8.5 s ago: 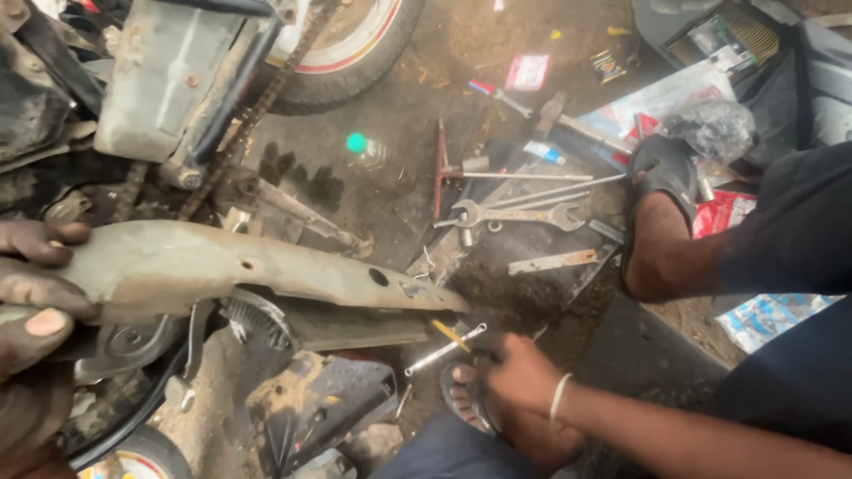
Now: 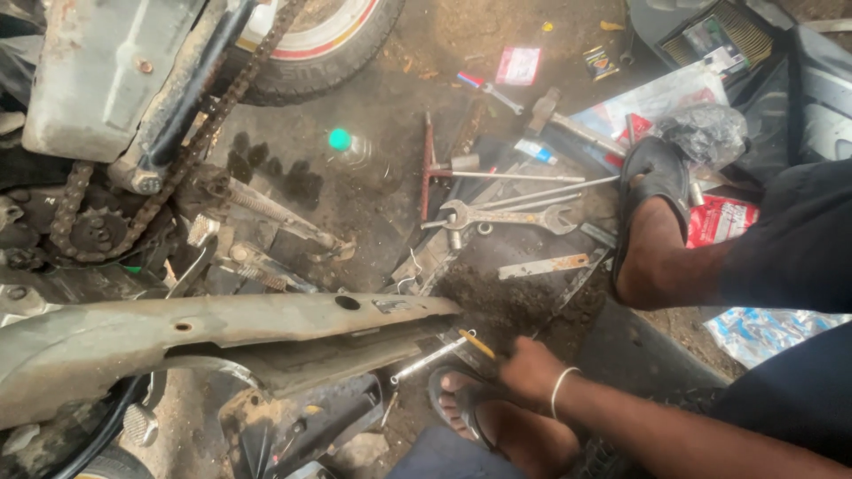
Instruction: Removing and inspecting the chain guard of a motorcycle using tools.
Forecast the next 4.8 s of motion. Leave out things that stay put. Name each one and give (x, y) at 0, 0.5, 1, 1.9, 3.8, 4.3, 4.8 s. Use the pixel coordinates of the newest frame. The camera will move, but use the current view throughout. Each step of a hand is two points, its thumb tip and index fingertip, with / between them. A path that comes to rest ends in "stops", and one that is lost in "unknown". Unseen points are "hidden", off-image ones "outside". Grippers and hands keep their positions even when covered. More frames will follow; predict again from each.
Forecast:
long grey chain guard: hidden hidden (199, 347) (147, 410) hidden hidden (125, 424)
yellow and green screwdriver: (482, 347) (434, 333) (424, 316) (460, 324) (428, 304) (436, 290) (465, 315)
right hand: (500, 366)/(510, 364) (468, 348)/(459, 337) (462, 332)/(463, 323) (512, 360)/(508, 348) (498, 329)/(481, 306) (507, 322)/(469, 294) (503, 336)/(478, 310)

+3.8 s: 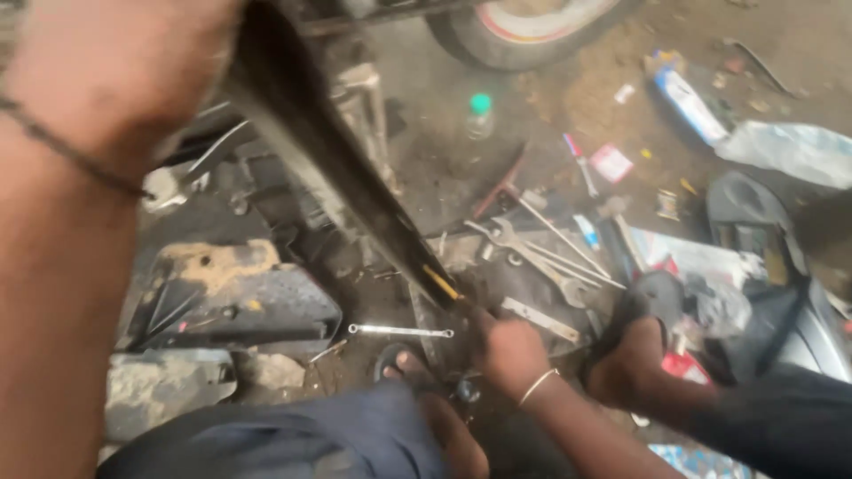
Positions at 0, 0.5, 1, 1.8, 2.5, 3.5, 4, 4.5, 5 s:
long grey chain guard: hidden hidden (323, 167) (321, 160) (332, 182) (423, 181) (422, 190) (421, 199) (420, 208)
yellow and green screwdriver: (446, 286) (458, 280) (463, 317) (446, 287) (459, 311) (466, 317) stops
right hand: (489, 343)/(485, 317) (497, 343)/(480, 302) (483, 353)/(476, 320) (482, 349)/(475, 311) (485, 352)/(484, 339) (468, 362)/(473, 358) (466, 360)/(473, 357) (468, 367)/(478, 351) (484, 365)/(485, 353)

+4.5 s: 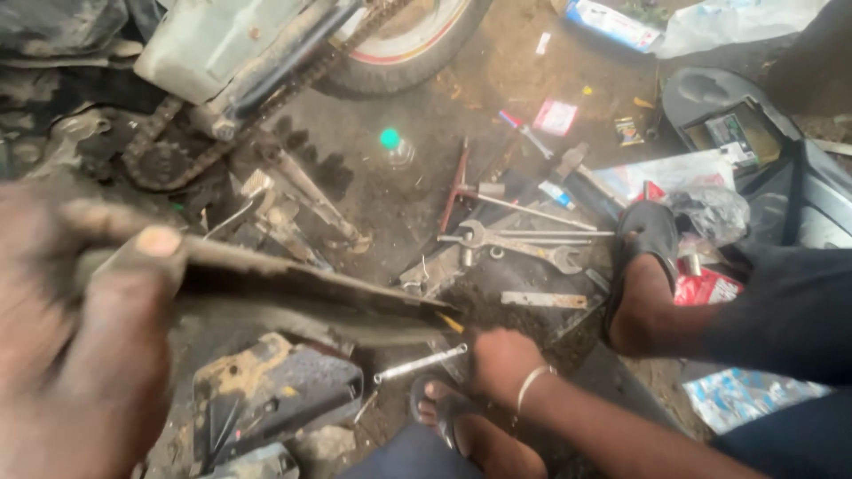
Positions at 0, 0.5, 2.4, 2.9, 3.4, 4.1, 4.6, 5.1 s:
right hand: (477, 374)/(481, 353) (489, 366)/(487, 353) (484, 348)/(479, 334) (474, 337)/(486, 335) (473, 341)/(481, 335) (473, 342)/(476, 336) (470, 345)/(481, 337) (473, 350)/(480, 344)

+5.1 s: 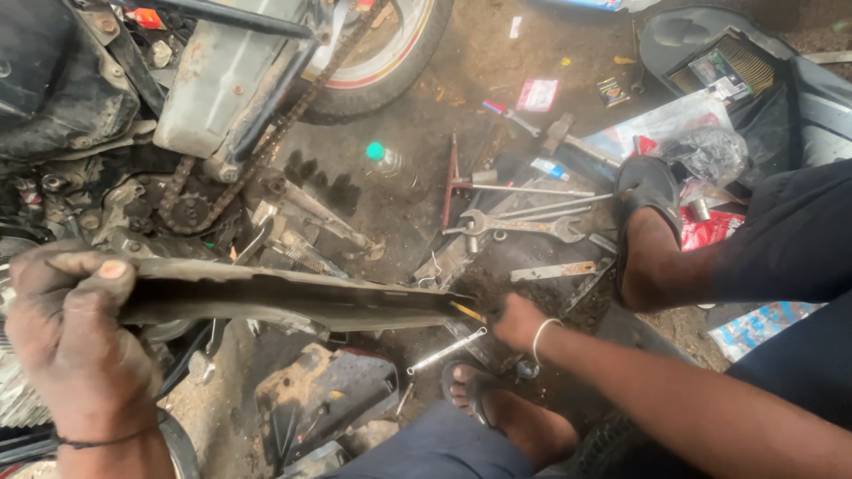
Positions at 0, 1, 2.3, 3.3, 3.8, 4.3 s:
long grey chain guard: (273, 297) (282, 292) (273, 284) (279, 268) (293, 259) (305, 252)
yellow and green screwdriver: (471, 314) (484, 305) (469, 294) (497, 291) (497, 287) (486, 284)
left hand: (117, 282)/(117, 274) (148, 249)/(140, 254) (203, 236)/(128, 179) (149, 219)/(151, 235) unknown
right hand: (485, 321)/(493, 315) (508, 314)/(504, 311) (517, 316)/(510, 309) (542, 307)/(527, 295) (544, 314)/(520, 281) (535, 319)/(514, 286)

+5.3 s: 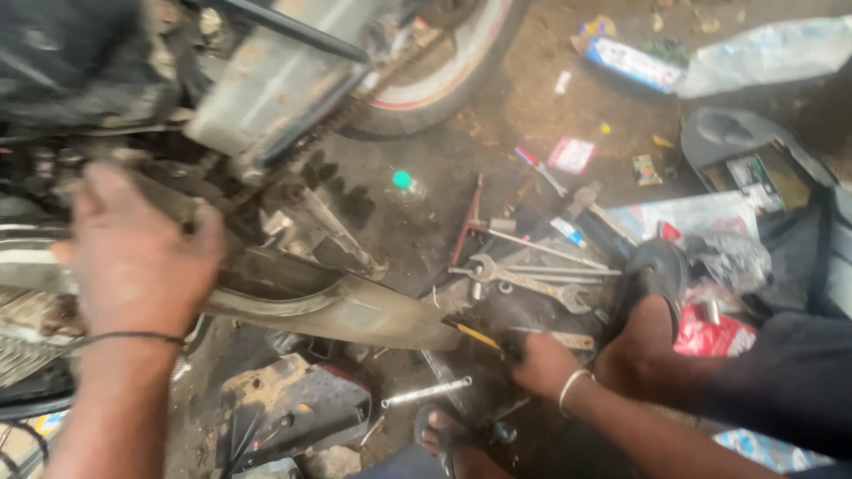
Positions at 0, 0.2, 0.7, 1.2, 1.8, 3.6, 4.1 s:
long grey chain guard: (293, 290) (285, 300) (271, 307) (264, 312) (273, 304) hidden hidden
yellow and green screwdriver: (482, 339) (485, 341) (465, 341) (468, 339) (477, 352) (562, 336) (533, 271)
left hand: (206, 218)/(114, 174) (202, 219)/(115, 168) (200, 224)/(102, 161) (192, 234)/(101, 169) (183, 258)/(126, 201) unknown
right hand: (512, 363)/(504, 346) (510, 359)/(504, 347) (494, 351)/(489, 342) (504, 352)/(502, 341) (514, 368)/(504, 349) (535, 304)/(519, 293) (454, 313)/(449, 305)

